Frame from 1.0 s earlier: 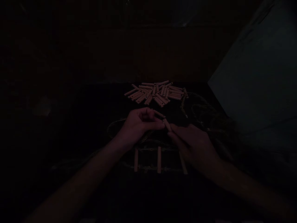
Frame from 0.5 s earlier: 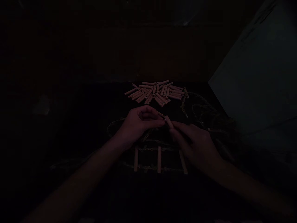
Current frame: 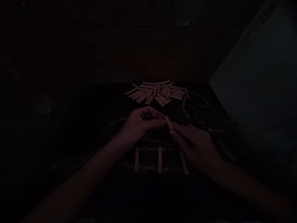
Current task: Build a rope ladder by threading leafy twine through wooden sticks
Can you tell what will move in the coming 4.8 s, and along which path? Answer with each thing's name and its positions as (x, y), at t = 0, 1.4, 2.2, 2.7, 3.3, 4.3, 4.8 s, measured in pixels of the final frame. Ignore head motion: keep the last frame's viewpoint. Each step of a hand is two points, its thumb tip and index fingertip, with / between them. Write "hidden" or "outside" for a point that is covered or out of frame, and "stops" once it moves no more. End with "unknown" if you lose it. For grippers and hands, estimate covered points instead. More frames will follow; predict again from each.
small wooden stick: (170, 125) (170, 126) (171, 124) (170, 125) (197, 104) (164, 125) (167, 131)
leafy twine strand: (164, 121) (164, 120) (165, 120) (164, 120) (175, 109) (167, 119) (171, 123)
left hand: (167, 123)/(155, 121) (168, 122)/(157, 121) (167, 122)/(161, 121) (168, 122)/(157, 122) (163, 110)/(159, 106) (172, 124)/(166, 126) (173, 126)/(167, 122)
right hand: (173, 133)/(166, 124) (172, 134)/(167, 126) (174, 132)/(169, 127) (173, 133)/(168, 127) (194, 110)/(190, 112) (175, 128)/(173, 121) (175, 129)/(172, 125)

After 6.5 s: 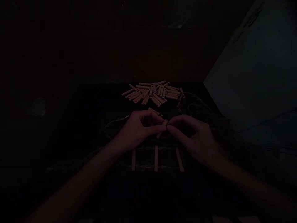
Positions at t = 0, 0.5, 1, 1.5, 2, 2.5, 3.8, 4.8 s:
right hand: (169, 126)/(169, 125) (170, 122)/(172, 135) (169, 124)/(169, 133) (167, 125)/(166, 133) (168, 124)/(167, 128) (168, 126)/(167, 129) (171, 127)/(170, 127) (171, 128)/(170, 125)

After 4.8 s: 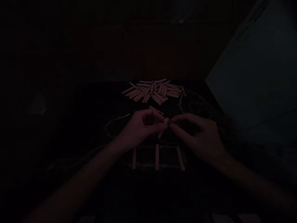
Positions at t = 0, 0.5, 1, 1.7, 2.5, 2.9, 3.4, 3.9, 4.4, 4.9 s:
leafy twine strand: (169, 123) (170, 123) (170, 124) (170, 123) (170, 125) (163, 116) (162, 115) (163, 120) stops
left hand: (170, 127)/(164, 123) (170, 128)/(165, 124) (171, 130)/(166, 126) (171, 131)/(165, 125) (173, 133)/(166, 127) (172, 124)/(163, 126) (165, 117)/(163, 120) (166, 124)/(164, 126) (164, 126)/(164, 128) (164, 127)/(163, 128)
right hand: (172, 126)/(171, 124) (172, 126)/(171, 126) (171, 126)/(171, 127) (171, 125)/(170, 127) (171, 126)/(171, 128) (164, 137)/(165, 115) (162, 139)/(165, 118) (165, 139)/(165, 122) (165, 139)/(165, 123) (164, 140)/(166, 124)

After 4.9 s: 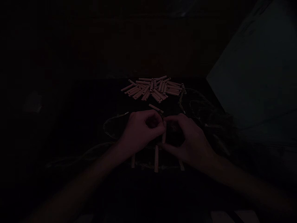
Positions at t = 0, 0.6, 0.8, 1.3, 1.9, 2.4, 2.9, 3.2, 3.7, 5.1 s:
left hand: (163, 125)/(163, 127) (163, 126)/(162, 127) (162, 125)/(162, 127) (159, 123)/(159, 124) (163, 122)/(165, 119) (162, 120)/(162, 120) (162, 121)/(162, 119) (164, 120)/(162, 118) (164, 118)/(160, 117) (166, 118)/(164, 121)

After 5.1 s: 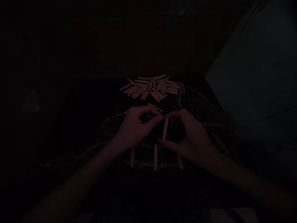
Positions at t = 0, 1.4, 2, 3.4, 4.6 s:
left hand: (165, 117)/(163, 120) (160, 113)/(159, 116) (160, 114)/(160, 117) (160, 113)/(159, 118) (157, 112)/(152, 121)

